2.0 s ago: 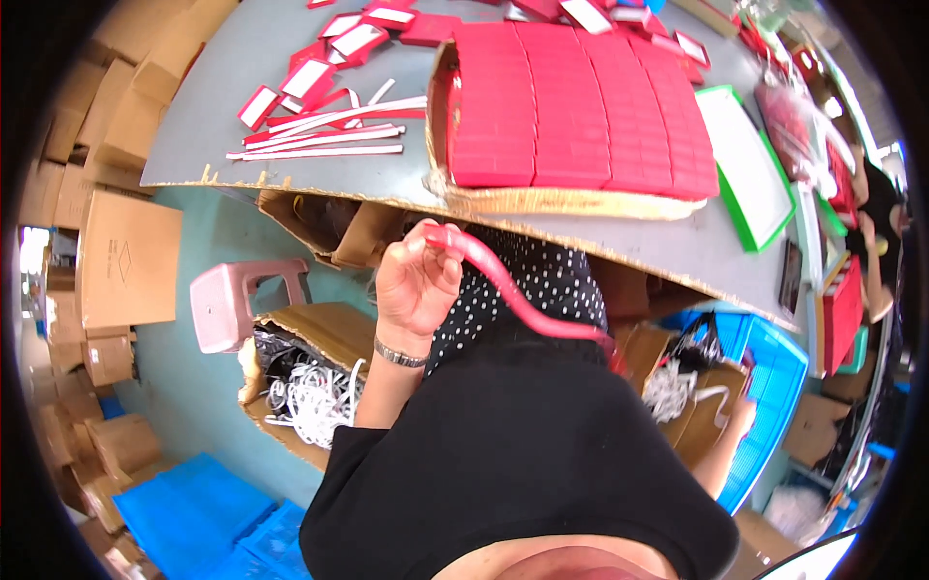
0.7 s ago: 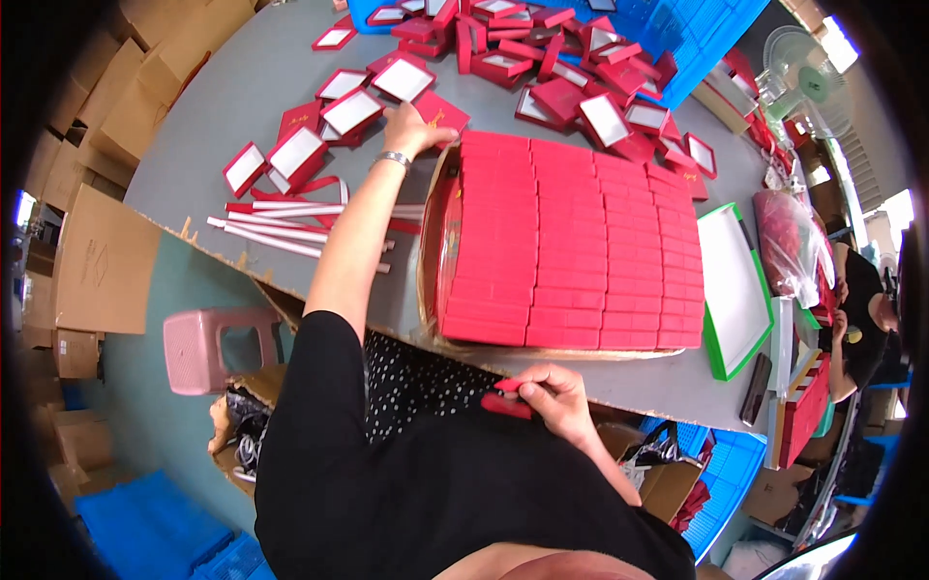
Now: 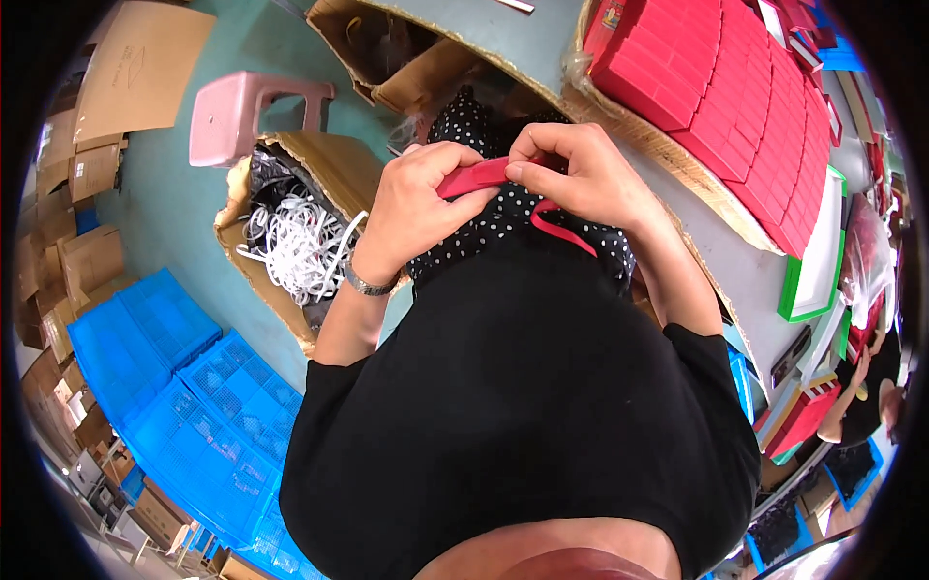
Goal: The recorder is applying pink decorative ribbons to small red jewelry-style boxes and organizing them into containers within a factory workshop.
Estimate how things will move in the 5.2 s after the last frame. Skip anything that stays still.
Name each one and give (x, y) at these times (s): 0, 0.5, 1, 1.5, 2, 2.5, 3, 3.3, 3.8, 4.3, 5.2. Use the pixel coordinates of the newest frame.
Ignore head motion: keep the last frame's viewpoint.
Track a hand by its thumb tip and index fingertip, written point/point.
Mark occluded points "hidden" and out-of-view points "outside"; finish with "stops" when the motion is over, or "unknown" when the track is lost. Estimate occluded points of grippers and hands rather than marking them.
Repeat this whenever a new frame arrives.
small red jewelry box: (467, 180) (483, 193) (473, 164) (422, 180) (438, 210) (447, 209) (420, 188) (416, 156) (412, 161) (513, 143) (532, 187)
pink adhesive ribbon: (546, 217) (545, 230) (551, 212) (567, 187) (532, 191) (515, 203) (503, 196) (453, 175) (439, 172) (489, 161) (534, 196)
left hand: (489, 190)/(480, 162) (496, 202)/(486, 178) (463, 171)/(455, 171) (403, 185)/(395, 183) (377, 196)/(374, 198) (340, 196)/(353, 198) (322, 179)/(352, 174) (333, 154)/(360, 143) (338, 127)/(365, 149) (497, 168)/(490, 139) (468, 201)/(452, 185)
right hand: (516, 168)/(524, 168) (524, 184)/(534, 184) (545, 188)/(530, 154) (677, 206)/(683, 206) (637, 193)/(638, 198) (585, 208)/(590, 218) (559, 208)/(561, 221) (492, 194)/(504, 215) (488, 188)/(498, 184) (512, 174)/(524, 164) (584, 194)/(588, 202)

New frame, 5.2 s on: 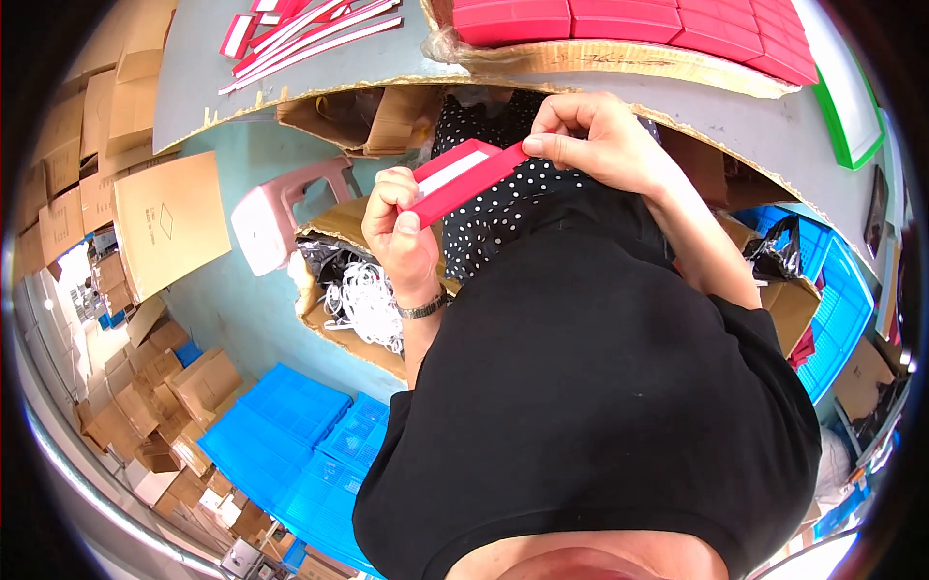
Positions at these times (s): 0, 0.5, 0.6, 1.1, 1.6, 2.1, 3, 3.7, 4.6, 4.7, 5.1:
small red jewelry box: (453, 175) (433, 190) (451, 190) (496, 175) (518, 185) (518, 178) outside outside outside outside outside
pink adhesive ribbon: (479, 177) (458, 180) (459, 194) (489, 179) (517, 186) (520, 178) hidden hidden hidden hidden hidden
left hand: (416, 216)/(411, 208) (373, 220)/(393, 217) (373, 217)/(401, 213) (445, 187)/(463, 189) (486, 197)/(484, 207) (501, 185)/(489, 199) (396, 178)/(409, 156) (421, 157)/(429, 149) outside outside (413, 14)/(411, 13)
right hand: (527, 146)/(541, 150) (518, 161)/(510, 95) (513, 192)/(484, 132) (524, 190)/(522, 162) (541, 198)/(542, 169) (538, 196)/(543, 164) outside outside unknown

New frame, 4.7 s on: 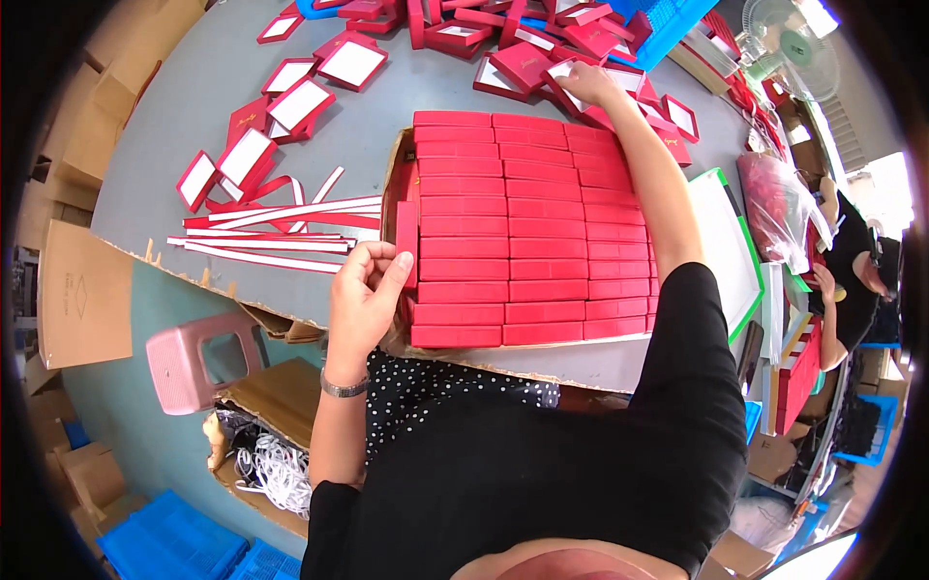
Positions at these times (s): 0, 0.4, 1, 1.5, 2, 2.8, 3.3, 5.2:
small red jewelry box with gold lettering: (570, 87) (598, 84) (338, 439) (338, 443) (392, 464) (370, 484) (373, 479) (440, 470)
pink adhesive ribbon: hidden hidden (249, 283) (248, 271) (302, 409) (368, 420) (377, 414) (497, 449)
white backing strip: hidden hidden hidden hidden (435, 362) (375, 366) (375, 364) (633, 497)
left hand: (405, 257)/(401, 261) (373, 290)/(370, 285) (332, 395)/(334, 392) (334, 407)/(329, 398) (372, 412)/(380, 406) (354, 447)/(355, 439) (353, 440)/(355, 434) (407, 401)/(418, 397)
right hand: (557, 76)/(573, 75) (580, 83)/(587, 73) (366, 305)/(371, 297) (353, 249)/(351, 238) (374, 438)/(361, 427) (361, 417)/(372, 405) (366, 416)/(376, 403) (658, 502)/(660, 509)

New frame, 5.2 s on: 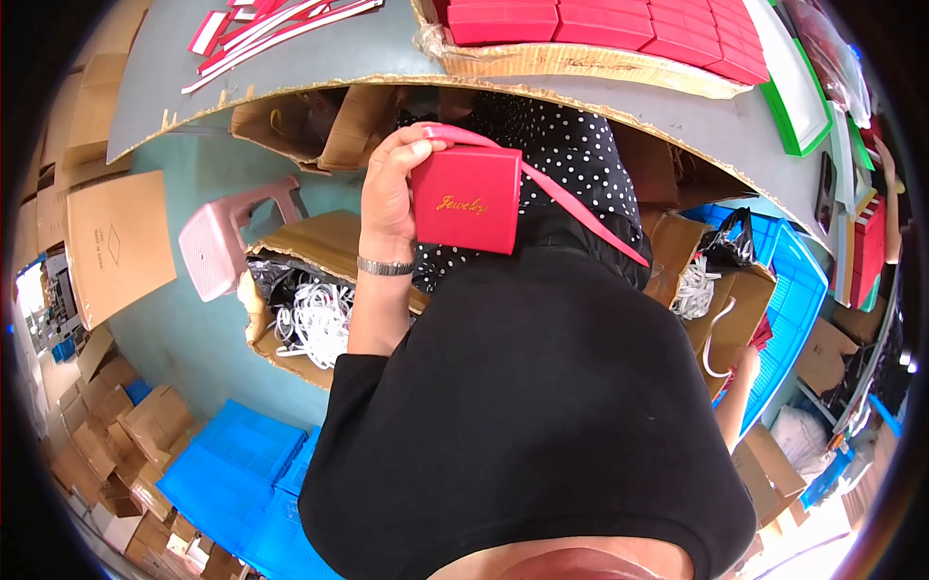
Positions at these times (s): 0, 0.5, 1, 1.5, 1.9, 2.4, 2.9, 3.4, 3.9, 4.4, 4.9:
small red jewelry box with gold lettering: (466, 200) (418, 240) (398, 241) (401, 179) (427, 201) (446, 230) (442, 231) (443, 231) (401, 215) (338, 229) (347, 220)
pink adhesive ribbon: (546, 183) (520, 210) (503, 197) (449, 136) (534, 201) (554, 201) (460, 215) (458, 216) (469, 186) (434, 212) (438, 173)
left hand: (420, 145)/(432, 138) (368, 206)/(374, 199) (370, 213)/(365, 198) (390, 197)/(346, 178) (446, 201)/(424, 188) (434, 233)/(433, 234) (443, 237)/(436, 236) (449, 232)/(438, 239) (409, 220)/(393, 239) (344, 234)/(327, 257) (349, 227)/(332, 253)
right hand: (740, 346)/(741, 356) (464, 174)/(423, 176) (417, 172)/(421, 164) (434, 162)/(433, 127) (431, 181)/(420, 165) (474, 196)/(493, 198) (473, 206)/(491, 201) (474, 209)/(489, 202) (482, 196)/(450, 170) (487, 223)/(475, 197) (536, 111)/(552, 101)

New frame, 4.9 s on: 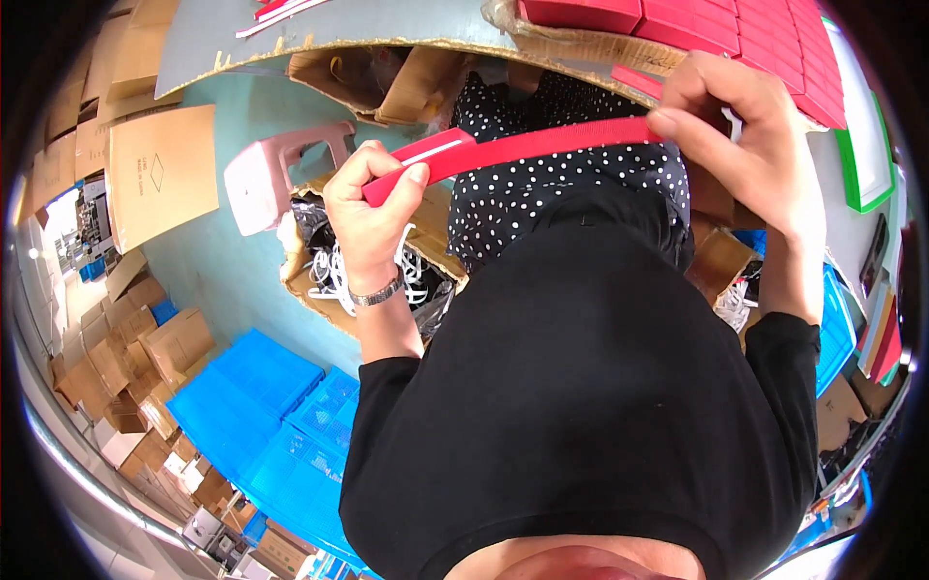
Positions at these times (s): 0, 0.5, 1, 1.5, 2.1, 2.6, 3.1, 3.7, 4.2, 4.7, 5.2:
small red jewelry box with gold lettering: (422, 159) (437, 169) (462, 174) (461, 175) (438, 155) (422, 155) (372, 177) (384, 185) (401, 163) (482, 125) (512, 162)
pink adhesive ribbon: (537, 142) (520, 151) (509, 170) (517, 165) (499, 135) (497, 137) (463, 159) (450, 171) (439, 159) (482, 129) (525, 161)
left hand: (423, 167)/(397, 189) (418, 171)/(392, 190) (388, 185)/(396, 191) (384, 183)/(400, 189) (372, 182)/(409, 133) (363, 172)/(394, 137) (328, 171)/(356, 177) (354, 159)/(368, 183) (352, 164)/(383, 167) (399, 138)/(387, 113) (513, 160)/(500, 153)
right hand: (657, 118)/(674, 113) (613, 136)/(629, 137) (559, 160)/(578, 163) (548, 156)/(566, 160) (525, 136)/(524, 135) (516, 147)/(498, 122) (528, 147)/(537, 170) (505, 155)/(519, 173) (500, 149)/(505, 129) (521, 147)/(522, 120) (554, 179)/(547, 141)

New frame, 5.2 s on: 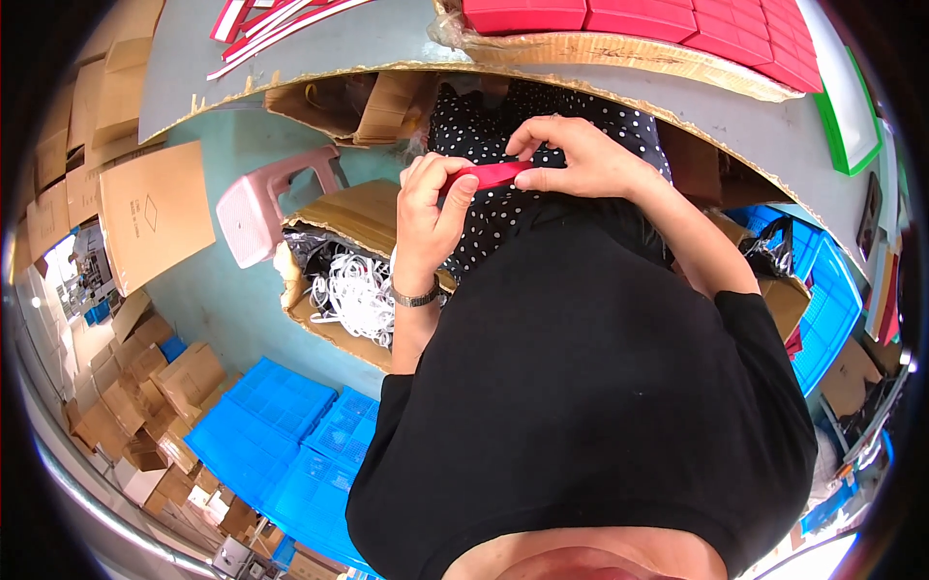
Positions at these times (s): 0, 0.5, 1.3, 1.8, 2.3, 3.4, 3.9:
small red jewelry box with gold lettering: (480, 177) (489, 175) (496, 173) (499, 164) (525, 186) outside outside
pink adhesive ribbon: (493, 174) (516, 173) (512, 174) (474, 134) (525, 186) hidden hidden
left hand: (479, 175)/(467, 169) (475, 186)/(460, 189) (467, 186)/(459, 196) (417, 177)/(441, 176) (488, 189)/(487, 201) outside outside
right hand: (526, 187)/(514, 150) (560, 152)/(561, 154) (548, 145)/(553, 145) (554, 149)/(549, 158) (557, 189)/(574, 179) (557, 166)/(543, 154) (566, 189)/(558, 172)

